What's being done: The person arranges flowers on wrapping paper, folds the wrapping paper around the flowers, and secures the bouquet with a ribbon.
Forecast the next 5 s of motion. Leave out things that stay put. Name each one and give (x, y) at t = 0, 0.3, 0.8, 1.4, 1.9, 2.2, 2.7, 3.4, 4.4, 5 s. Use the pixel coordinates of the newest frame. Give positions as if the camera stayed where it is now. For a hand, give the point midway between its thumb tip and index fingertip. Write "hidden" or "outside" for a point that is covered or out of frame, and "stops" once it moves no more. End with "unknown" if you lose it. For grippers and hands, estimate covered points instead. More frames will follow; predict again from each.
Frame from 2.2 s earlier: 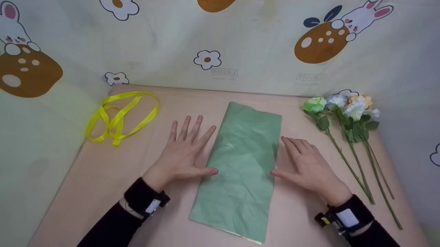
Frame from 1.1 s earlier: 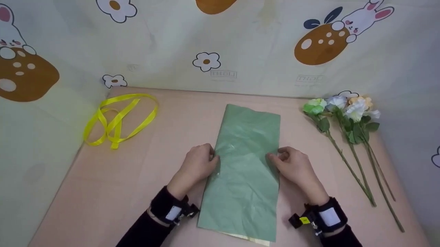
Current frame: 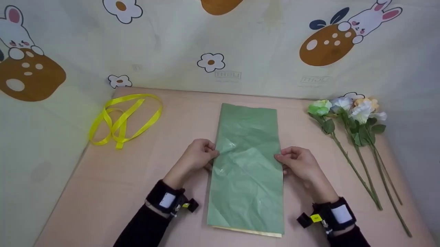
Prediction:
green and cream wrapping paper: (247, 165) (251, 165) (260, 168) (261, 168) (258, 168) (248, 176) (237, 175) (232, 174) (239, 181) (243, 184)
left hand: (215, 155) (217, 158) (225, 162) (225, 148) (224, 144) (219, 140) (208, 151) (174, 168) (189, 138) (186, 143)
right hand: (274, 158) (277, 155) (276, 148) (253, 168) (238, 163) (226, 164) (228, 168) (260, 159) (279, 202) (275, 192)

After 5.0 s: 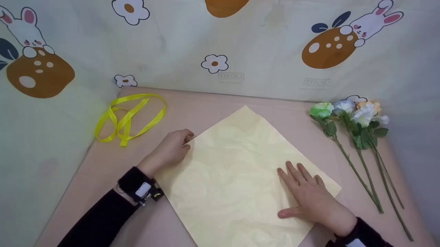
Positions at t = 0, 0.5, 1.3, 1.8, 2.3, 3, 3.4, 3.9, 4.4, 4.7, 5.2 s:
green and cream wrapping paper: (243, 184) (246, 182) (247, 182) (247, 182) (248, 182) (248, 182) (248, 182) (248, 182) (250, 182) stops
left hand: (189, 142) (197, 147) (206, 178) (206, 183) (208, 177) (214, 176) (215, 178) (215, 177) (213, 173) unknown
right hand: (275, 192) (282, 191) (282, 190) (280, 192) (284, 176) (286, 179) (289, 182) (294, 172) (297, 171) (300, 178) (297, 177)

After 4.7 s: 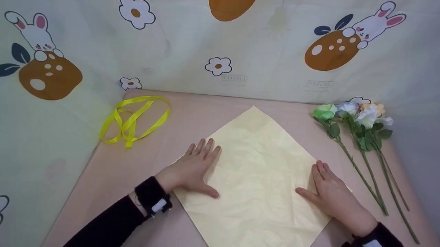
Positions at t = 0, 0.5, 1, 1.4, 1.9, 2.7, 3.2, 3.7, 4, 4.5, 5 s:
green rose with stem: (348, 155) (348, 155) (348, 155) (348, 155) (348, 155) (348, 152) (338, 140) (271, 132) (259, 133) (256, 138) (255, 140)
right hand: (304, 179) (301, 179) (301, 181) (300, 180) (301, 178) (347, 154) (334, 145) (269, 132) (256, 133) (253, 138) (253, 141)

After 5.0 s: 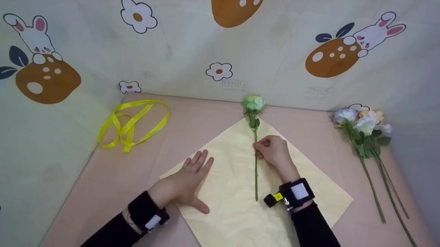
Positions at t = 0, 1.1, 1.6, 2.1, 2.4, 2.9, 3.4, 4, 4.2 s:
blue rose with stem: (363, 163) (363, 163) (363, 163) (362, 162) (363, 162) (358, 154) (304, 139) (265, 144) (263, 145)
right hand: (253, 147) (257, 146) (331, 142) (357, 165) (361, 166) (355, 157) (301, 141) (265, 144) (262, 144)

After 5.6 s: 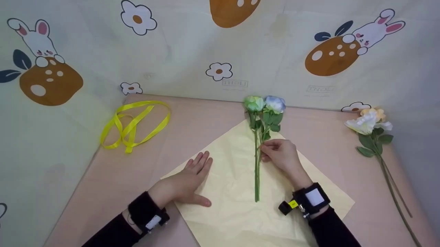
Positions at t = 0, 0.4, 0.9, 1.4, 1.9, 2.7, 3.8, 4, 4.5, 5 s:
peach rose with stem: (384, 169) (384, 169) (384, 169) (380, 155) (364, 160) (339, 160) (351, 145) (328, 144) (265, 150) (245, 151)
white flower with thin stem: (379, 153) (379, 153) (379, 153) (379, 153) (361, 146) (332, 149) stops
right hand: (258, 148) (264, 147) (327, 136) (384, 151) (362, 151) (335, 146) (354, 131) (331, 130) (263, 136) (240, 137)

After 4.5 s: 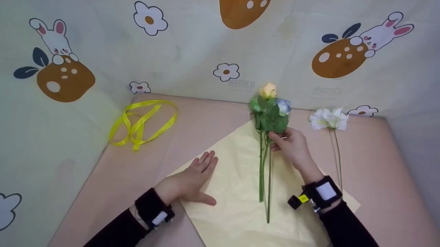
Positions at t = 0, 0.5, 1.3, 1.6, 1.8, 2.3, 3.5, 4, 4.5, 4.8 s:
peach rose with stem: (270, 150) (251, 151) (259, 154) stops
white flower with thin stem: (338, 150) (338, 150) (338, 150) (338, 150) (338, 150) (338, 150) (326, 138) (287, 134) (266, 139) (264, 131)
right hand: (268, 136) (246, 137) (253, 149) (255, 148) (278, 142) (335, 144) (321, 138) (282, 136) (263, 140) (261, 133)

